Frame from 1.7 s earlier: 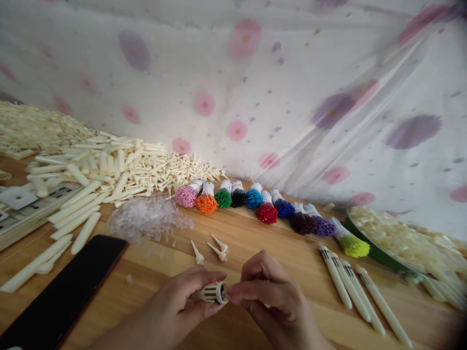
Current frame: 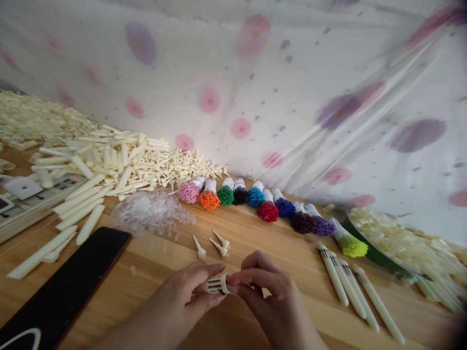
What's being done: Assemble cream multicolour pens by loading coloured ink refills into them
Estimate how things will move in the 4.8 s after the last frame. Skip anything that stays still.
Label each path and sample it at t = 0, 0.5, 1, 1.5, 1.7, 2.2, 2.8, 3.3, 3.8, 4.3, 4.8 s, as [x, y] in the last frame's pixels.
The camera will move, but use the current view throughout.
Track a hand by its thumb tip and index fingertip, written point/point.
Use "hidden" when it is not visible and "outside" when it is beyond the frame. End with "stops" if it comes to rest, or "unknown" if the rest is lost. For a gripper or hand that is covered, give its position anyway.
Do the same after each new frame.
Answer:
cream slotted pen barrel: [217, 284] [218, 291] [219, 293] [216, 288] [215, 284] [215, 285] [217, 285] [218, 286] [221, 293] stops
left hand: [219, 292]/[227, 268] [225, 298]/[236, 272] [223, 301]/[238, 275] [214, 292]/[227, 268] [215, 288]/[227, 265] [213, 288]/[225, 264] [213, 291]/[225, 266] [207, 292]/[226, 264] [212, 298]/[230, 273] [207, 302]/[228, 276] [210, 297]/[228, 274]
right hand: [230, 280]/[223, 285] [240, 282]/[229, 296] [238, 289]/[230, 306] [228, 290]/[220, 300] [231, 296]/[218, 300] [231, 300]/[216, 295] [229, 290]/[221, 291] [232, 299]/[221, 291] [245, 296]/[220, 291] [239, 295]/[222, 300] [236, 301]/[224, 303]

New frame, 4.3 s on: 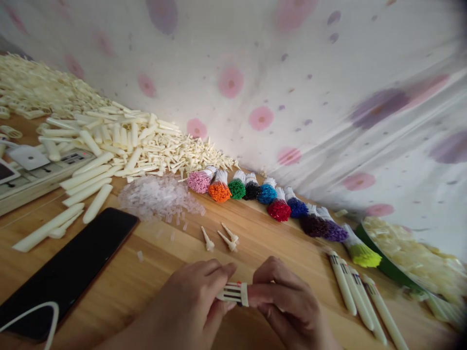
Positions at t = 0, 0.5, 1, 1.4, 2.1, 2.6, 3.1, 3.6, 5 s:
cream slotted pen barrel: [233, 293] [233, 292] [231, 286] [231, 287] [231, 287] [219, 260] [216, 244] [217, 248] [212, 242]
bundle of yellow refills: [361, 251] [361, 251] [361, 251] [361, 251] [361, 251] [361, 251] [361, 251] [358, 242] [322, 226]
left hand: [216, 297]/[238, 272] [220, 293]/[239, 271] [214, 283]/[235, 263] [224, 289]/[238, 273] [227, 291]/[240, 278] [230, 274]/[227, 253] [223, 251]/[217, 242] [221, 256]/[217, 242] [215, 248]/[212, 234]
right hand: [258, 298]/[237, 301] [251, 302]/[239, 304] [244, 305]/[238, 295] [238, 297]/[247, 302] [241, 302]/[245, 296] [273, 270]/[266, 273] [376, 243]/[377, 249] [364, 246]/[371, 246] [335, 225]/[337, 225]

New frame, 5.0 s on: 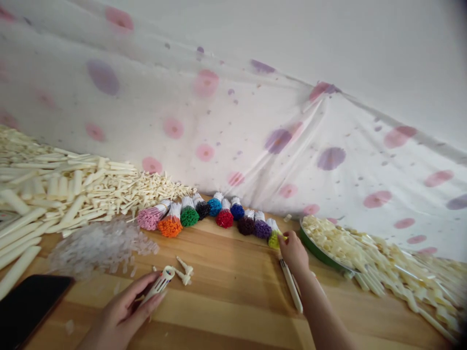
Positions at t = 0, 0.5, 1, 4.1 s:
green metal bowl of cream parts: [328, 246] [328, 244] [328, 232] hidden
right hand: [281, 234]/[283, 233] [322, 241]/[317, 240] [325, 236]/[320, 236] unknown

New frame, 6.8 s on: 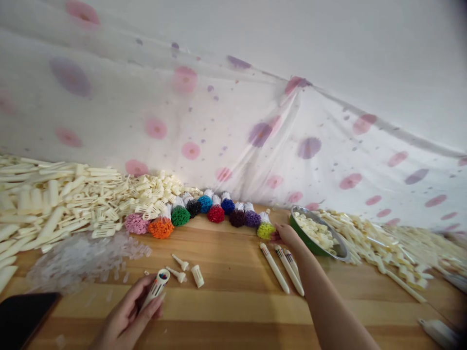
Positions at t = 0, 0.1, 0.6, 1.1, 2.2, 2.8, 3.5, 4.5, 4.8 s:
cream slotted pen barrel: [158, 287] [158, 287] [157, 286] [158, 288] [123, 302] [156, 303] [172, 317] [178, 319] [178, 319]
yellow-tipped ink refill: hidden hidden hidden [274, 229] [180, 301] [199, 276] [204, 304] [204, 304] [208, 298]
left hand: [160, 296]/[161, 282] [161, 297]/[162, 283] [159, 295]/[161, 281] [159, 299]/[160, 282] [153, 296]/[150, 296] [165, 309]/[165, 292] [164, 322]/[167, 319] [167, 326]/[178, 317] [166, 327]/[179, 316]
right hand: [271, 221]/[270, 220] [272, 223]/[271, 223] [270, 219]/[270, 218] [277, 223]/[275, 221] [208, 280]/[190, 291] [222, 262]/[219, 270] [225, 292]/[221, 303] [224, 293]/[218, 303] [224, 281]/[220, 295]

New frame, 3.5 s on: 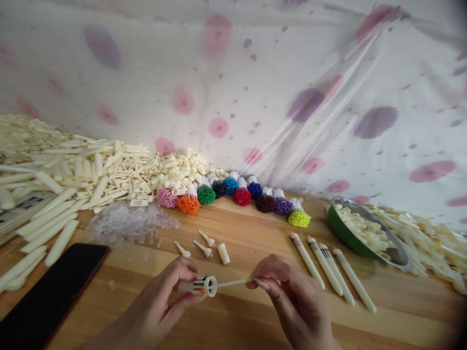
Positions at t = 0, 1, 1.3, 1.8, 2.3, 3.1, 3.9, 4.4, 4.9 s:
cream slotted pen barrel: [201, 286] [206, 289] [206, 289] [206, 288] [210, 293] [208, 291] [210, 304] [211, 306] [211, 299]
yellow-tipped ink refill: [235, 283] [235, 282] [238, 277] [235, 282] [231, 287] [223, 285] hidden hidden hidden
left hand: [193, 288]/[196, 287] [196, 293]/[206, 287] [195, 293]/[208, 286] [195, 294]/[208, 286] [198, 296]/[209, 295] [197, 296]/[207, 292] [204, 303]/[213, 309] [203, 306]/[214, 308] [204, 304]/[212, 303]
right hand: [260, 276]/[254, 285] [257, 276]/[251, 285] [256, 264]/[252, 277] [256, 275]/[250, 285] [248, 286]/[240, 292] [232, 287]/[225, 285] [233, 298]/[220, 305] [233, 303]/[220, 309] [229, 294]/[220, 306]

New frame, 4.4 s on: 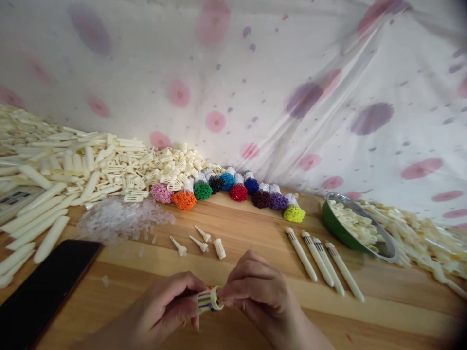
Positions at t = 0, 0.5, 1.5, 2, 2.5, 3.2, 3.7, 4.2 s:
cream slotted pen barrel: [207, 300] [207, 293] [209, 294] [198, 284] [169, 250] [169, 256] [173, 271] [179, 277]
cream pen plunger cap: [201, 245] [201, 245] [201, 245] [201, 245] [201, 245] [208, 241] [215, 254] hidden
left hand: [199, 300]/[210, 302] [199, 298]/[208, 298] [200, 301]/[207, 303] [196, 292]/[208, 278] [174, 254]/[176, 248] [172, 259]/[180, 255] [176, 270]/[184, 270] [177, 275]/[190, 275]
right hand: [228, 298]/[215, 304] [224, 288]/[215, 300] [224, 299]/[214, 305] [232, 263]/[224, 262] [226, 260]/[219, 262] [213, 245]/[210, 244] [224, 263]/[217, 249] unknown

